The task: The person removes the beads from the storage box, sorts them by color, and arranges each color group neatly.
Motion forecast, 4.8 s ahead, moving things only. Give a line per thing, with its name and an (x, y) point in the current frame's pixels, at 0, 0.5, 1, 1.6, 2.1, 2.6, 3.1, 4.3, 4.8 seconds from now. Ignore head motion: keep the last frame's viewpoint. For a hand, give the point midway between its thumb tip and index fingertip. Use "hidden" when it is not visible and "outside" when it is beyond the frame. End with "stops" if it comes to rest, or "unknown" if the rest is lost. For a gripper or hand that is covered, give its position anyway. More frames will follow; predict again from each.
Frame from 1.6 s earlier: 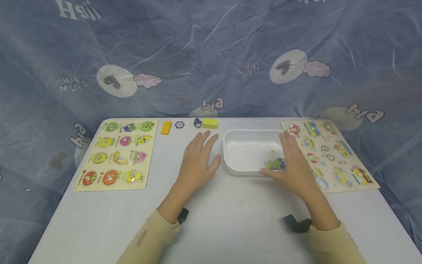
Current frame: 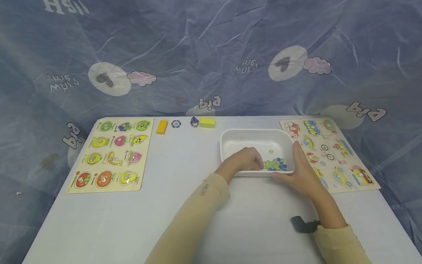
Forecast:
blue glass bead: hidden hidden hidden hidden (267, 153) (221, 138) (171, 139) (165, 150) (165, 151)
left hand: (265, 170) (270, 174) (274, 174) (273, 173) (272, 154) (226, 139) (177, 140) (170, 151) (173, 147)

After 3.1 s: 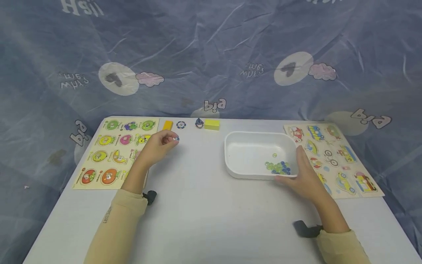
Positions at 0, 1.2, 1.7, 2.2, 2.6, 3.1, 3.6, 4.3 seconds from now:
blue glass bead: (177, 139) (170, 150) stops
left hand: (183, 140) (175, 151) (178, 147) (223, 147) (267, 160) (279, 163) (275, 164) (275, 160)

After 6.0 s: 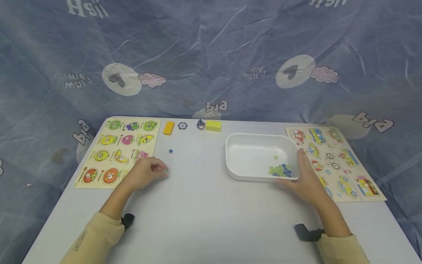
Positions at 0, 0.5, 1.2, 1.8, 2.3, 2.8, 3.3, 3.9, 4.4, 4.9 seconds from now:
left hand: (171, 173) (171, 178) (188, 169) (262, 163) (275, 165) (276, 168) (277, 170) (278, 172) (277, 172) (278, 165)

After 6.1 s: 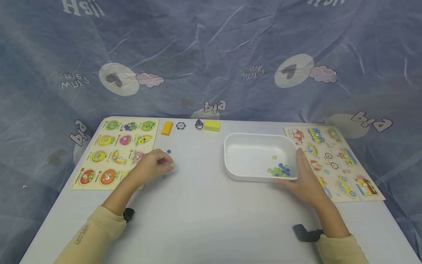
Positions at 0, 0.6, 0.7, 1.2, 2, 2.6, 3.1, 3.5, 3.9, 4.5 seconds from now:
green glass bead: (173, 165) (172, 174) stops
left hand: (178, 166) (178, 174) (177, 175) (177, 176) (244, 166) (276, 163) (277, 169) (277, 171) (278, 172) (280, 163)

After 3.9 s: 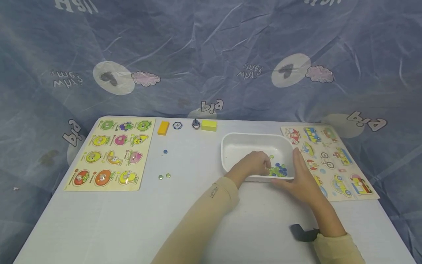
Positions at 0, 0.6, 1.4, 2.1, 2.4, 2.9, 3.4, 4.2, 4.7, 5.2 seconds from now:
green glass bead: hidden (271, 162) (198, 159) (177, 173) stops
left hand: (275, 171) (277, 162) (204, 162) (182, 174) (182, 175) (183, 174) (211, 168) (274, 164) (279, 170) (278, 170)

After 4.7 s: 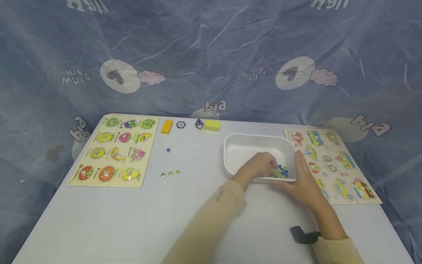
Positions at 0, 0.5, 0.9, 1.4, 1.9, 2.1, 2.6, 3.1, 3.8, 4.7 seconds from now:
green glass bead: hidden hidden hidden (274, 158) (224, 147) (200, 151) (187, 166) (186, 172) hidden (185, 171)
left hand: (282, 172) (281, 172) (280, 174) (279, 160) (229, 148) (206, 153) (192, 167) (191, 172) (213, 166) (270, 168)

